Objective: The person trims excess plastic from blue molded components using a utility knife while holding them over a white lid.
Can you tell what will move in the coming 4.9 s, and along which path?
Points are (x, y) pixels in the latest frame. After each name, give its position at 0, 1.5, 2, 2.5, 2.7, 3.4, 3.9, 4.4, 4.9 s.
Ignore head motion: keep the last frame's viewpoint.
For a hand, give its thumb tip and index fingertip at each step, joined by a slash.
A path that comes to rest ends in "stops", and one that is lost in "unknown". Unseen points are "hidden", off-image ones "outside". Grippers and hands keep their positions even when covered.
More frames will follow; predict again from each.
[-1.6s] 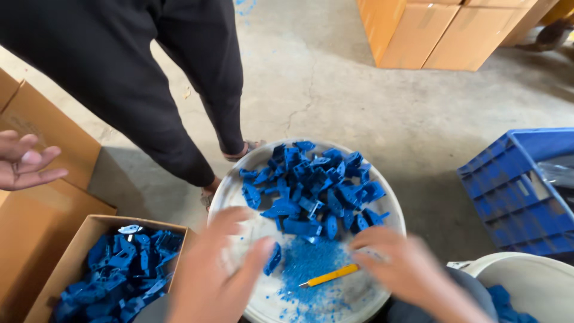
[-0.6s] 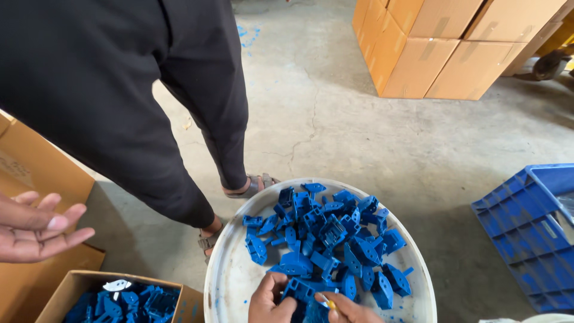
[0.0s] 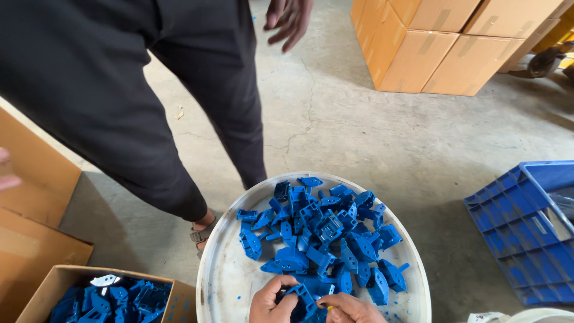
left hand: (293, 295)/(297, 285) (299, 304)/(304, 296) (300, 297)/(303, 291) (301, 297)/(305, 292) (299, 296)/(305, 290) (300, 301)/(306, 295) stops

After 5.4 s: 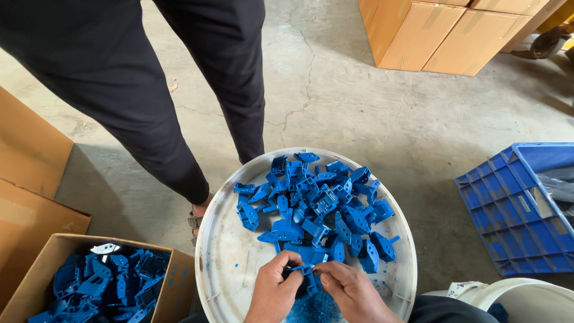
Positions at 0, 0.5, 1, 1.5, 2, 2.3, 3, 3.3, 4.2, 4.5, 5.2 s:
yellow utility knife: hidden hidden hidden hidden hidden hidden (323, 267) (335, 250) hidden hidden (331, 265)
blue molded plastic component: (305, 277) (305, 278) (297, 284) (302, 281) (306, 280) (307, 280) (307, 273) (315, 258) (310, 265) (309, 270) (305, 268)
left hand: (299, 273)/(303, 266) (298, 275)/(301, 267) (290, 281)/(293, 272) (296, 279)/(297, 272) (301, 275)/(303, 269) (301, 277)/(304, 271) (302, 269)/(306, 262) (309, 252)/(311, 244) (303, 261)/(305, 251) (305, 265)/(310, 256) (299, 263)/(302, 250)
right hand: (323, 279)/(316, 271) (321, 277)/(315, 269) (318, 279)/(312, 271) (321, 280)/(315, 269) (323, 278)/(316, 268) (324, 278)/(315, 269) (327, 272)/(320, 260) (328, 255)/(323, 243) (327, 261)/(321, 252) (326, 264)/(318, 256) (313, 285)/(319, 255)

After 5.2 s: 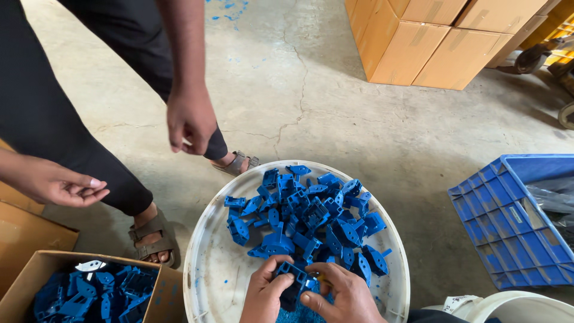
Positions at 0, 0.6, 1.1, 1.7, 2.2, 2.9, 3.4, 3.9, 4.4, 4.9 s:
yellow utility knife: (320, 279) (322, 279) (319, 277) (319, 274) (314, 277) (314, 280) (317, 292) (311, 284) stops
left hand: (290, 278)/(292, 264) (296, 277)/(298, 267) (298, 274)/(296, 268) (297, 273)/(293, 268) (289, 273)/(286, 270) (287, 270)/(283, 267) (292, 278)/(285, 273) (287, 277)/(283, 277) (288, 279)/(284, 278) (287, 278)/(286, 273)
right hand: (303, 300)/(309, 268) (299, 305)/(311, 269) (298, 301)/(310, 268) (301, 299)/(309, 265) (294, 303)/(306, 272) (292, 301)/(306, 272) (294, 311)/(307, 281) (290, 308)/(304, 278) (291, 310)/(304, 280) (288, 313)/(304, 281)

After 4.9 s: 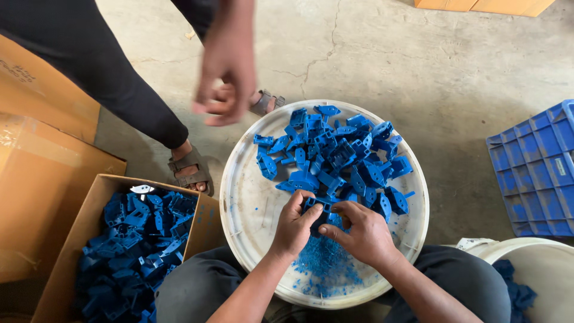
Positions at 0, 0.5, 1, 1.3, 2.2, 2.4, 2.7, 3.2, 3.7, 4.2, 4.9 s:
yellow utility knife: (342, 214) (342, 212) (343, 211) (340, 214) (338, 211) (336, 213) (334, 215) (334, 216) (334, 218) (332, 228) (330, 226)
left hand: (320, 205)/(318, 201) (317, 204)/(317, 199) (317, 204)/(317, 201) (317, 203)/(317, 202) (314, 198)/(315, 203) (316, 199)/(316, 206) (317, 198)/(318, 208) (316, 199)/(316, 207) (316, 198)/(316, 206) stops
right hand: (319, 232)/(335, 209) (319, 235)/(334, 206) (317, 238)/(335, 208) (315, 243)/(334, 210) (313, 245)/(336, 211) (313, 247)/(335, 215) (313, 246)/(340, 223) (312, 243)/(339, 222) (312, 245)/(335, 218) (310, 240)/(335, 227) (309, 242)/(334, 227)

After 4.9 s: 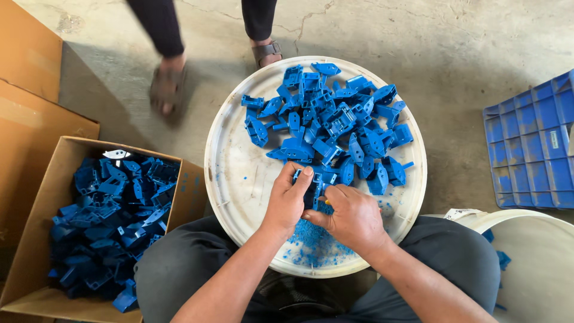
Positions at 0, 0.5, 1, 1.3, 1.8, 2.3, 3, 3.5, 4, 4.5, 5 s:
yellow utility knife: (326, 201) (321, 215) (331, 193) (331, 194) (330, 185) (327, 183) (324, 187) (332, 192) (327, 194) (327, 194) (340, 195)
blue molded plastic component: (313, 188) (303, 182) (312, 179) (311, 180) (309, 186) (318, 202) (313, 201) (307, 186) (310, 187) stops
left hand: (308, 169)/(310, 176) (290, 162)/(294, 166) (290, 168)/(296, 166) (292, 170)/(296, 168) (292, 167)/(300, 164) (313, 174)/(316, 183) (312, 171)/(314, 180) (295, 160)/(298, 174) (298, 163)/(301, 176) stops
right hand: (303, 217)/(330, 202) (300, 220)/(323, 220) (308, 199)/(330, 199) (311, 198)/(328, 200) (334, 185)/(332, 190) (331, 183)/(337, 185) (325, 189)/(334, 192) (311, 209)/(324, 189) (307, 210)/(323, 194) (307, 208)/(323, 194) (305, 216)/(326, 198)

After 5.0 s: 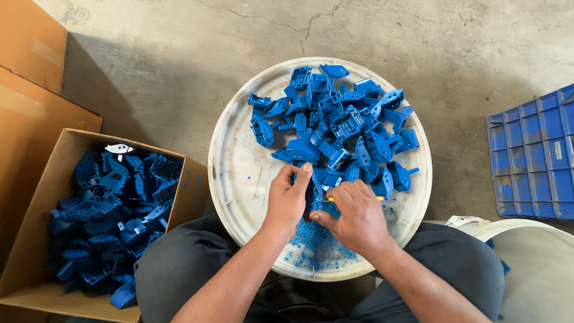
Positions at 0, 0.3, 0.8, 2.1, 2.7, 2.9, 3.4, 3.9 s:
yellow utility knife: (345, 199) (347, 200) (348, 204) (344, 195) (341, 204) (338, 203) (334, 207) (329, 212)
blue molded plastic component: (315, 194) (317, 199) (317, 200) (319, 211) (312, 203) (318, 205) (313, 213) (314, 218)
left hand: (307, 165)/(308, 180) (314, 172)/(311, 187) (315, 170)/(315, 183) (322, 191)/(319, 195) (312, 189)/(308, 185) (313, 194)/(314, 188) (311, 186)/(309, 186) (317, 186)/(316, 186)
right hand: (309, 219)/(330, 201) (309, 225)/(333, 208) (308, 225)/(336, 213) (328, 201)/(329, 201) (326, 207)/(331, 198) (326, 204)/(332, 195) (333, 212)/(326, 206) (301, 242)/(322, 213)

